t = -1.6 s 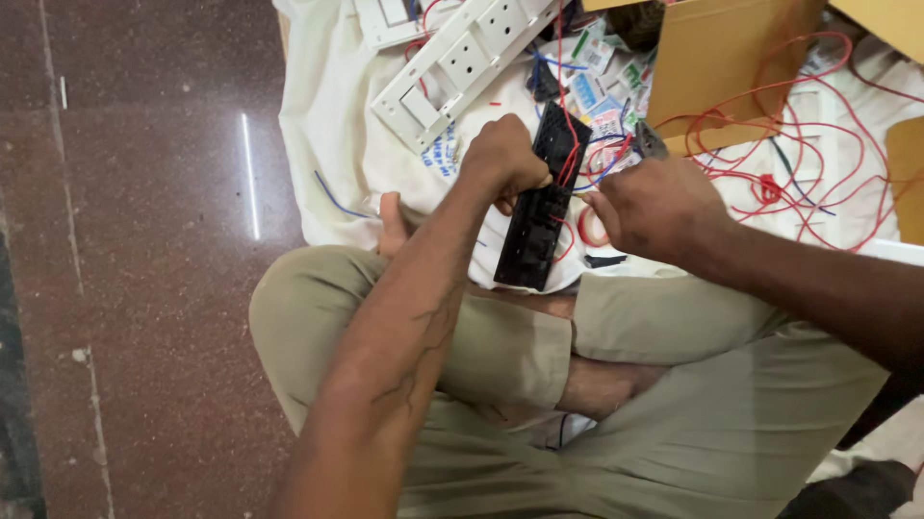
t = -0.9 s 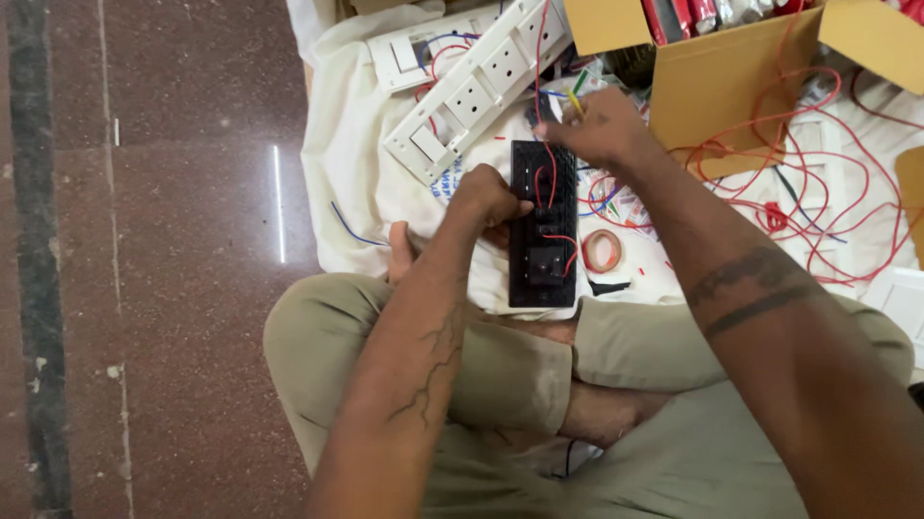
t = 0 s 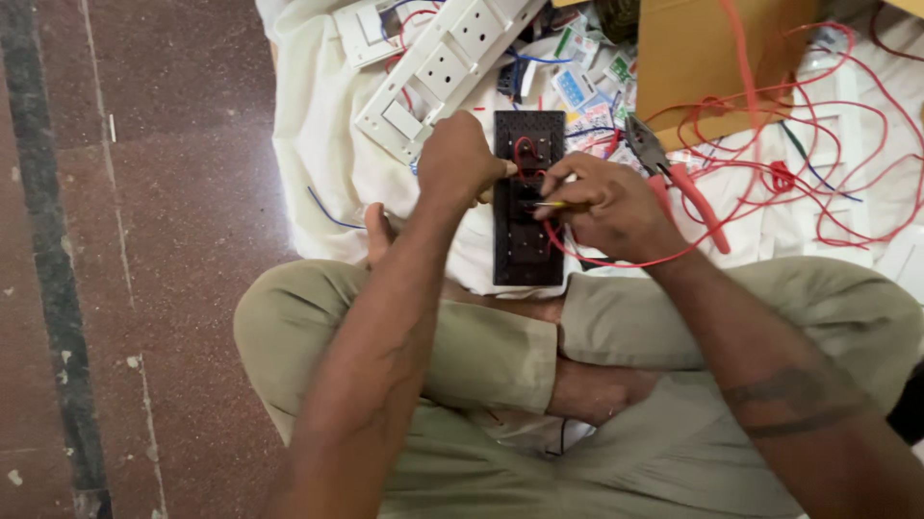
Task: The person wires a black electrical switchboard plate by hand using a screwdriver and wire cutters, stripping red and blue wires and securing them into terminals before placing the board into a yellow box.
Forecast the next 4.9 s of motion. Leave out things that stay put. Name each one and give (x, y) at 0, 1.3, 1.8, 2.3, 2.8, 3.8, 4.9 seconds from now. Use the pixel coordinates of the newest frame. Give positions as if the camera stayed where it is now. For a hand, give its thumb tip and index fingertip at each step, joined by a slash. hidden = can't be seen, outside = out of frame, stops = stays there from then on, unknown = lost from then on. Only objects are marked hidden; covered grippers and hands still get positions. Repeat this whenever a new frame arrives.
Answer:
yellow screwdriver: (563, 205) (619, 251) stops
red-handled pliers: (670, 176) (664, 157) (621, 200) (600, 215) (585, 210) (580, 209) (702, 170)
long red wire: (751, 151) (748, 123) (717, 137) (712, 138) (713, 142) (709, 140) (742, 137)
left hand: (512, 167)/(483, 176) (536, 208)/(539, 219) (532, 197)/(543, 174) (517, 186)/(506, 188) (534, 188)/(536, 200) (532, 201)/(538, 213) (574, 200)/(593, 204)
right hand: (558, 218)/(542, 213) (666, 191)/(697, 170) (661, 243)/(696, 251) (624, 250)/(645, 254) (598, 241)/(604, 237) (606, 243)/(596, 228) (714, 199)/(709, 191)

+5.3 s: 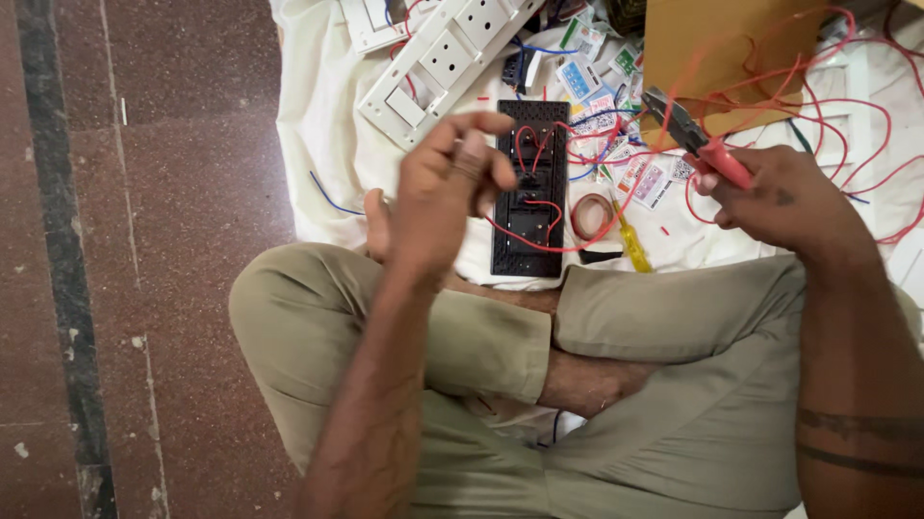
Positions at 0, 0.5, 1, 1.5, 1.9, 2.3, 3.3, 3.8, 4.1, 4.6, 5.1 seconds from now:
yellow screwdriver: (630, 239) (630, 239) (630, 239) (630, 239) (630, 239) (630, 239) hidden hidden hidden (654, 237) (653, 229)
red-handled pliers: (707, 148) (598, 185) (586, 185) (599, 196) (590, 205) (680, 160) (762, 230) stops
long red wire: (758, 108) (726, 135) (730, 134) (732, 134) (737, 133) (761, 122) (746, 134) (771, 134) stops
left hand: (471, 128)/(497, 118) (545, 163)/(545, 168) (547, 162)/(540, 167) (596, 201)/(553, 191) (565, 168)/(543, 197) (493, 97)/(477, 104) (491, 104)/(488, 96) (561, 173)/(560, 177) (570, 178)/(559, 183) (580, 186)/(572, 177) (576, 190)/(573, 174)
right hand: (707, 190)/(705, 185) (624, 216)/(613, 188) (615, 223)/(604, 199) (623, 221)/(631, 217) (597, 225)/(609, 235) (681, 177)/(699, 178) (653, 219)/(660, 205) (592, 212)/(611, 169) (591, 193)/(590, 181) (596, 214)/(619, 176) (595, 220)/(621, 170)

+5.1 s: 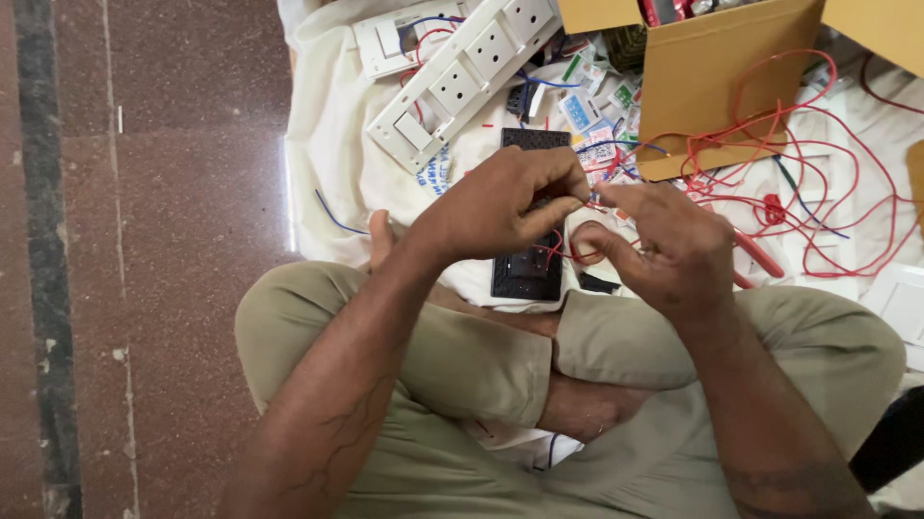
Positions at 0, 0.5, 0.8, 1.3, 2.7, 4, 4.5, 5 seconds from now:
black switchboard plate: (528, 257) (528, 257) (528, 257) (528, 257) (532, 205) stops
yellow screwdriver: (642, 248) (662, 235) (658, 230) (671, 221) (606, 227) (587, 247) (589, 246) (657, 209)
left hand: (573, 208)/(570, 194) (575, 205)/(571, 190) (573, 198)/(570, 187) (585, 196)/(581, 195) (520, 225)/(500, 200) (531, 227)/(508, 215) (532, 226)/(509, 214) (526, 224)/(501, 211)
right hand: (590, 238)/(614, 193) (607, 218)/(606, 197) (601, 207)/(602, 196) (624, 204)/(608, 199) (605, 244)/(612, 241) (578, 249)/(587, 240) (584, 252)/(594, 243) (650, 221)/(668, 205)

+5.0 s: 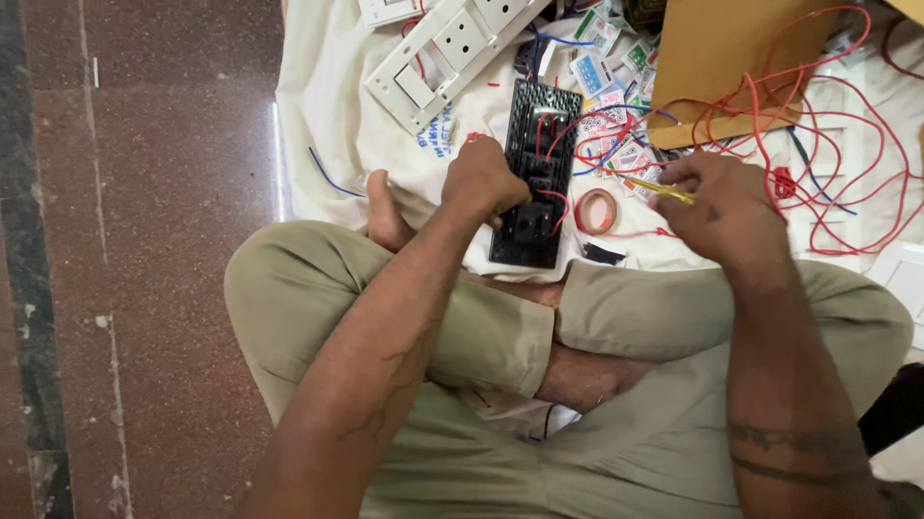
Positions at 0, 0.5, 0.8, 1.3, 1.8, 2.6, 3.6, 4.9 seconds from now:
black switchboard plate: (537, 173) (532, 167) (531, 167) (536, 164) (542, 158) (552, 154) stops
yellow screwdriver: (658, 187) (651, 209) (626, 225) (618, 203) (574, 219) (579, 204) (594, 210) (585, 207)
long red wire: (765, 137) (765, 137) (760, 144) (763, 142) (755, 140) stops
left hand: (524, 201)/(498, 188) (520, 193)/(487, 162) (510, 190)/(483, 158) (520, 196)/(494, 168) (546, 183)/(519, 190) (550, 195)/(539, 185) stops
right hand: (650, 200)/(668, 184) (656, 244)/(653, 223) (639, 239)/(642, 236) (597, 222)/(600, 204) (564, 233)/(569, 220) (560, 221)/(570, 227) (607, 206)/(617, 208) (594, 195)/(617, 205)

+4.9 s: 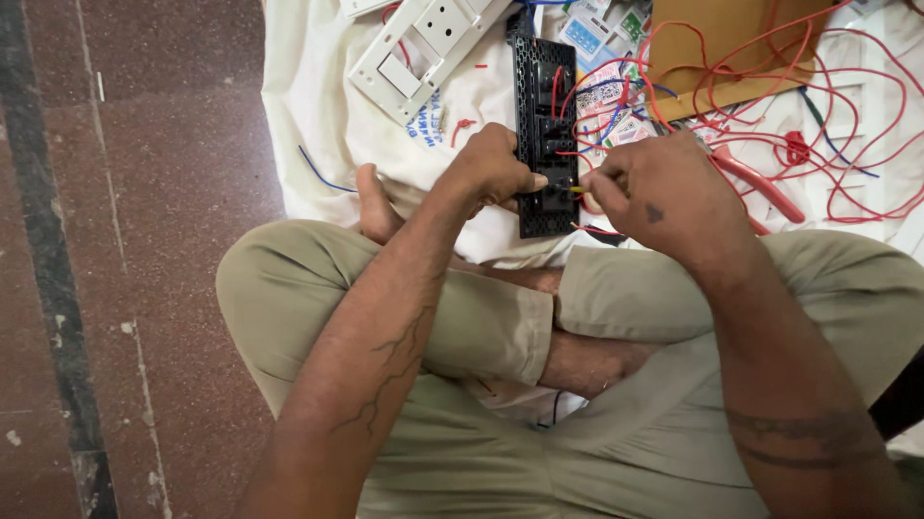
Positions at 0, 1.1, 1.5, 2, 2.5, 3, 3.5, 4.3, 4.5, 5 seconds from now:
yellow screwdriver: (580, 189) (623, 189) (592, 211) (587, 198) (589, 196) (578, 194) (578, 191) (582, 184) (592, 179) (599, 174)
right hand: (589, 176)/(615, 185) (623, 214)/(636, 189) (607, 229)/(612, 220) (574, 230)/(583, 217) (573, 222)/(581, 208) (564, 214)/(581, 209) (565, 215)/(574, 214) (561, 201)/(575, 203) (573, 189)/(583, 188) (576, 184)/(584, 185)

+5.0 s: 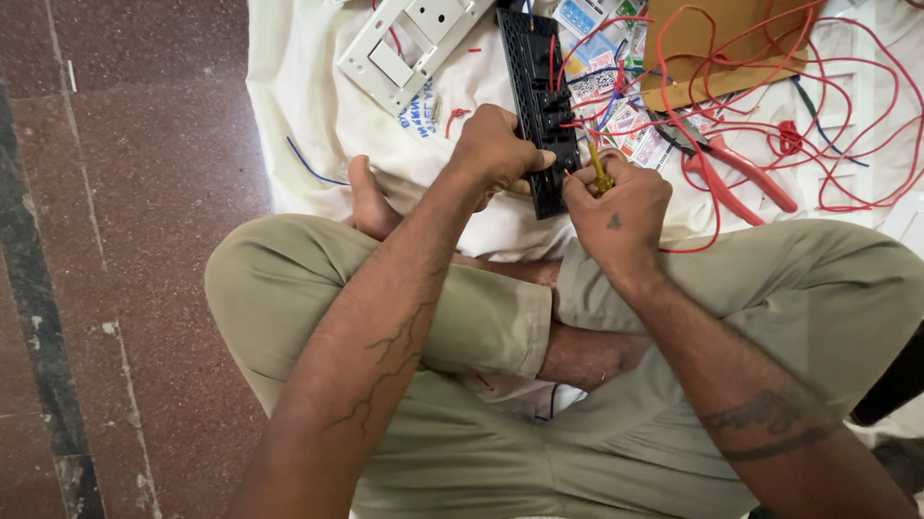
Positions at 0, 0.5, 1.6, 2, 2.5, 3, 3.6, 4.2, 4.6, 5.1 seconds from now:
yellow screwdriver: (598, 164) (594, 169) (599, 171) (605, 165) (624, 155) (623, 155) (591, 191) (573, 172) (581, 171) (587, 170)
left hand: (551, 158)/(538, 156) (547, 162)/(535, 158) (535, 161)/(539, 148) (566, 184)/(567, 175) (580, 173)/(575, 169) (579, 167)/(563, 180) (558, 198)/(538, 206) (531, 141)/(488, 163) (550, 154)/(527, 165) (556, 153)/(533, 158)
right hand: (575, 175)/(583, 176) (562, 187)/(578, 183) (574, 200)/(580, 198) (579, 193)/(585, 194) (598, 182)/(598, 177) (596, 167)/(603, 154) (574, 209)/(584, 193) (559, 199)/(571, 198) (566, 198)/(573, 199) (571, 193)/(583, 201)

